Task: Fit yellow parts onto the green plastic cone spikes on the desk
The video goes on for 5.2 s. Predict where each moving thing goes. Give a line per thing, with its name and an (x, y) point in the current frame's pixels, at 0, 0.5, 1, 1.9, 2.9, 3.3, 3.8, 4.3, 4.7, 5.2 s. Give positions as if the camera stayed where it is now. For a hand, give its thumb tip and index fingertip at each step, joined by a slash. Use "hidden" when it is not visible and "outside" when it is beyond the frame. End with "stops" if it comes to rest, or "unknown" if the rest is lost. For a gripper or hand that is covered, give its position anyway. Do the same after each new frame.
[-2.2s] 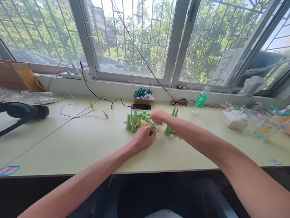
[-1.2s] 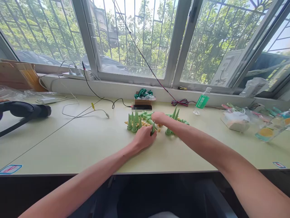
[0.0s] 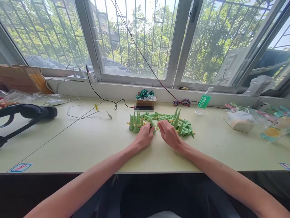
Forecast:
green plastic cone spike: (152, 125) (154, 125) (153, 124) (154, 126) (151, 123) (151, 123) (152, 124) (155, 123) (156, 126) (158, 131)
left hand: (153, 127)/(152, 131) (155, 125)/(154, 129) (155, 126)/(155, 129) (160, 129)/(155, 132) (156, 125)/(151, 130) (157, 125)/(151, 130) (158, 126)/(155, 129) (154, 122)/(153, 125) (157, 122)/(155, 131) (159, 126)/(155, 131)
right hand: (159, 125)/(157, 126) (160, 124)/(158, 128) (160, 123)/(160, 129) (159, 124)/(159, 129) (157, 126)/(156, 130) (156, 126)/(155, 129) (158, 124)/(159, 128) (160, 121)/(161, 126) (161, 121)/(162, 126) (162, 121)/(163, 127)

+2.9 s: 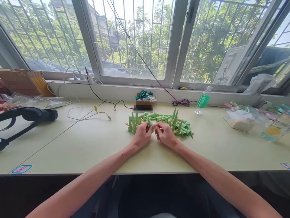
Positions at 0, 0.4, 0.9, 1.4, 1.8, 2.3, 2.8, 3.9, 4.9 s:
green plastic cone spike: (150, 124) (150, 124) (151, 125) (153, 124) (155, 126) (156, 132) (155, 124) (156, 128) (156, 128)
left hand: (155, 125)/(149, 131) (155, 126)/(150, 131) (156, 127)/(154, 130) (152, 122)/(152, 126) (155, 122)/(154, 131) (157, 127)/(154, 132) (157, 129)/(152, 130) (157, 126)/(156, 132) (156, 130)/(161, 126)
right hand: (155, 127)/(154, 131) (155, 127)/(153, 129) (156, 125)/(158, 128) (159, 122)/(159, 126) (160, 122)/(160, 127) (160, 121)/(162, 127) stops

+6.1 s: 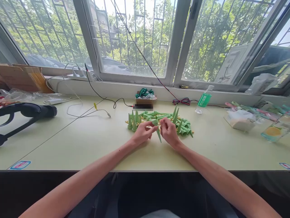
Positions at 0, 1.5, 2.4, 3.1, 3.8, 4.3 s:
green plastic cone spike: (158, 131) (156, 126) (156, 124) (157, 122) (158, 131) (157, 126)
left hand: (159, 128)/(155, 131) (155, 120)/(155, 130) (159, 128)/(155, 125) (159, 126)/(155, 130) (159, 126)/(154, 130) (160, 129)/(156, 125)

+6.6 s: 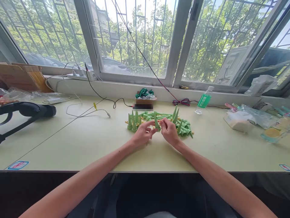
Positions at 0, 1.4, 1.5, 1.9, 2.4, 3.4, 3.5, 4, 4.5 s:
green plastic cone spike: (157, 124) (157, 125) (157, 125) (158, 129) (158, 130) (157, 124) stops
left hand: (160, 129)/(160, 123) (156, 122)/(156, 131) (157, 123)/(155, 131) (158, 126)/(153, 129) (159, 128)/(155, 124) stops

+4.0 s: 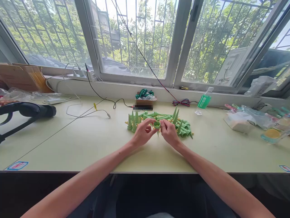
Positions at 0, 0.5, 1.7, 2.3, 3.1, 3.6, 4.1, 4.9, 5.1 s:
green plastic cone spike: (157, 125) (157, 126) (157, 127) (157, 127) (157, 128) (156, 132) (156, 133) (156, 130) (155, 128)
left hand: (159, 129)/(157, 124) (159, 130)/(157, 125) (158, 130)/(158, 125) (157, 132)/(159, 127) (158, 126)/(155, 127) (158, 126)/(152, 138) (158, 129)/(152, 139) (159, 129)/(155, 133) (159, 129)/(156, 132)
right hand: (160, 121)/(162, 129) (160, 121)/(162, 129) (159, 121)/(162, 129) (159, 122)/(160, 129) (158, 122)/(161, 130) stops

